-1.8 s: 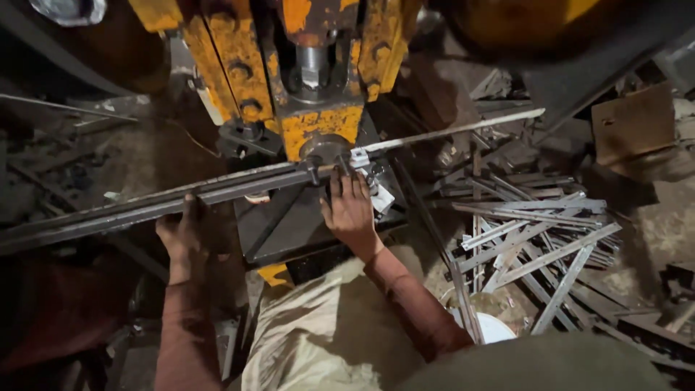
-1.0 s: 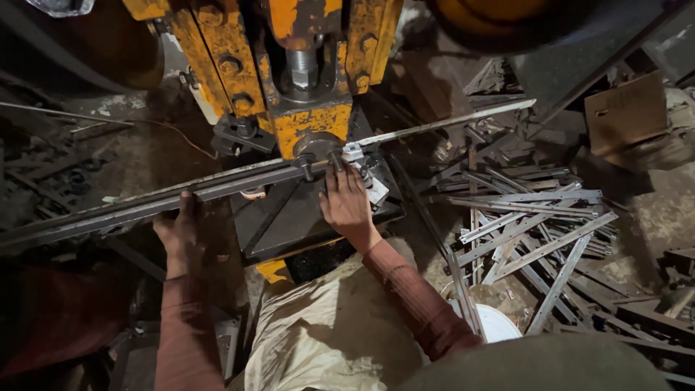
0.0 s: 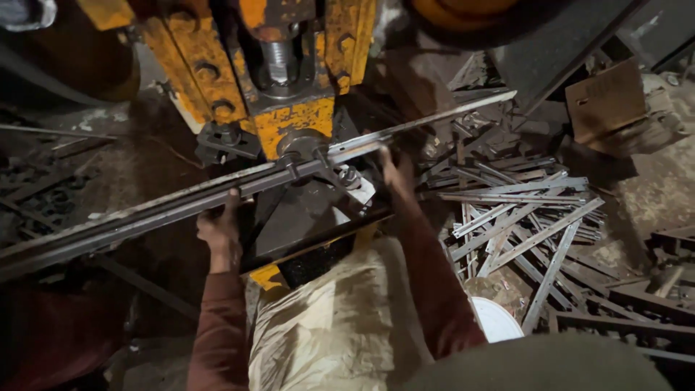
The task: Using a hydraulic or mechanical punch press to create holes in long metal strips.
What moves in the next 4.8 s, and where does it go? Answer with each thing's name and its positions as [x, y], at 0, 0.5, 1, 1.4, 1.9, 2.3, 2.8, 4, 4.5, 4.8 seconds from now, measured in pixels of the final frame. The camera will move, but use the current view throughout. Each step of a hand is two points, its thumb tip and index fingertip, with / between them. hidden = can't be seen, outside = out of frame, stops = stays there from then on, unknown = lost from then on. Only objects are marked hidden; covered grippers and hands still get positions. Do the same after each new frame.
long grey metal strip: [204, 204] [231, 198] [240, 196] [236, 197] [234, 195] [229, 197] stops
left hand: [231, 190]/[225, 188] [187, 212]/[205, 209] [203, 204]/[217, 209] [197, 205]/[207, 210] [198, 203]/[210, 208] [199, 202]/[208, 200] [199, 200]/[212, 205] [199, 202]/[211, 212] stops
right hand: [385, 148]/[395, 141] [395, 134]/[392, 134] [406, 138]/[408, 131] [401, 135]/[402, 131] [401, 131]/[400, 128] [401, 130]/[403, 125] [401, 131]/[399, 127] [398, 133]/[401, 125] [398, 131]/[396, 126] [397, 128]/[395, 121]

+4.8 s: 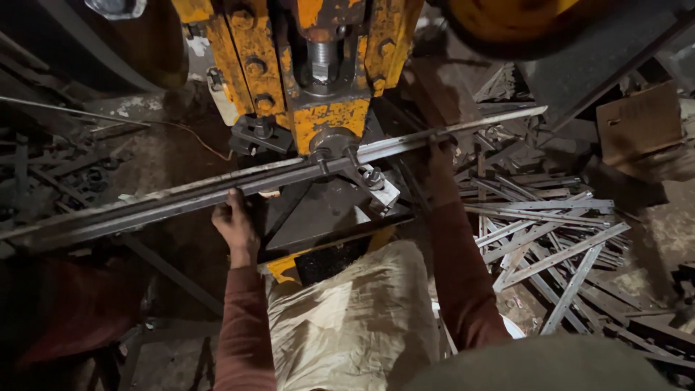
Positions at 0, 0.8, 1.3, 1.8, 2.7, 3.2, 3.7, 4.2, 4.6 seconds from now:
long grey metal strip: [254, 185] [319, 171] [329, 176] [328, 171] [321, 176] stops
left hand: [230, 187]/[242, 199] [217, 193]/[217, 192] [226, 194]/[235, 192] [225, 192]/[238, 207] [225, 192]/[243, 209] [226, 189]/[237, 214] [228, 187]/[244, 196] stops
right hand: [429, 133]/[428, 125] [477, 130]/[473, 134] [485, 131]/[480, 133] [483, 124]/[482, 123] [482, 123]/[478, 119] [485, 129]/[479, 125] [481, 123]/[477, 122] [480, 119]/[472, 122] [477, 124]/[470, 125]

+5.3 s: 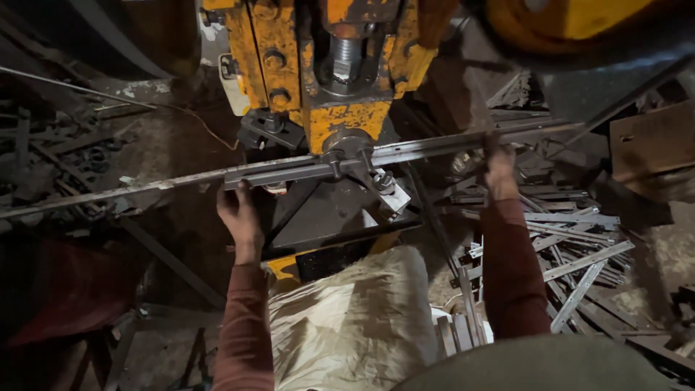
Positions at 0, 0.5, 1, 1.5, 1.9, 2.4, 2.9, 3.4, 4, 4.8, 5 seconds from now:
long grey metal strip: [400, 155] [414, 159] [418, 158] [411, 153] [408, 153] [407, 152] [414, 162] [404, 156] [408, 154] [418, 152] [419, 149]
left hand: [242, 182]/[240, 175] [262, 181]/[264, 178] [265, 180]/[264, 177] [261, 180]/[261, 178] [259, 182]/[260, 181] [257, 184]/[258, 181] [257, 191]/[258, 190] [254, 189]/[255, 185] [259, 186]/[259, 193] [259, 175]/[262, 190] [262, 176]/[266, 189]
right hand: [488, 132]/[485, 133] [501, 136]/[496, 142] [507, 136]/[504, 137] [495, 134]/[495, 133] [493, 131]/[493, 133] [491, 127]/[490, 128] [498, 137]/[499, 143] [489, 135]/[490, 132] [492, 130]/[494, 139] [473, 135]/[465, 136] [438, 138]/[439, 142]

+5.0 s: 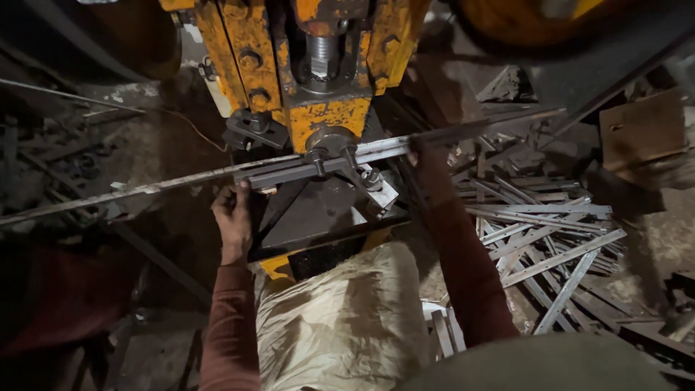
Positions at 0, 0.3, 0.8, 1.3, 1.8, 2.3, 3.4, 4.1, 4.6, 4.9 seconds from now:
long grey metal strip: [400, 148] [417, 146] [474, 143] [474, 141] [468, 145] [468, 145] [467, 147] [484, 140] [536, 157] [602, 174]
left hand: [245, 184]/[249, 196] [269, 197]/[257, 204] [321, 205]/[312, 188] [350, 199]/[341, 171] [349, 198]/[341, 169] [349, 199]/[341, 169] [340, 208]/[341, 174] [344, 209]/[344, 176] [341, 216]/[348, 189] [334, 225]/[338, 208]
right hand: [418, 136]/[419, 140] [432, 137]/[436, 134] [488, 137]/[488, 136] [487, 133]/[492, 139] [486, 136]/[494, 142] [485, 138]/[498, 139] [483, 140]/[488, 141] [493, 132]/[501, 136] [541, 151]/[560, 146] [671, 171]/outside

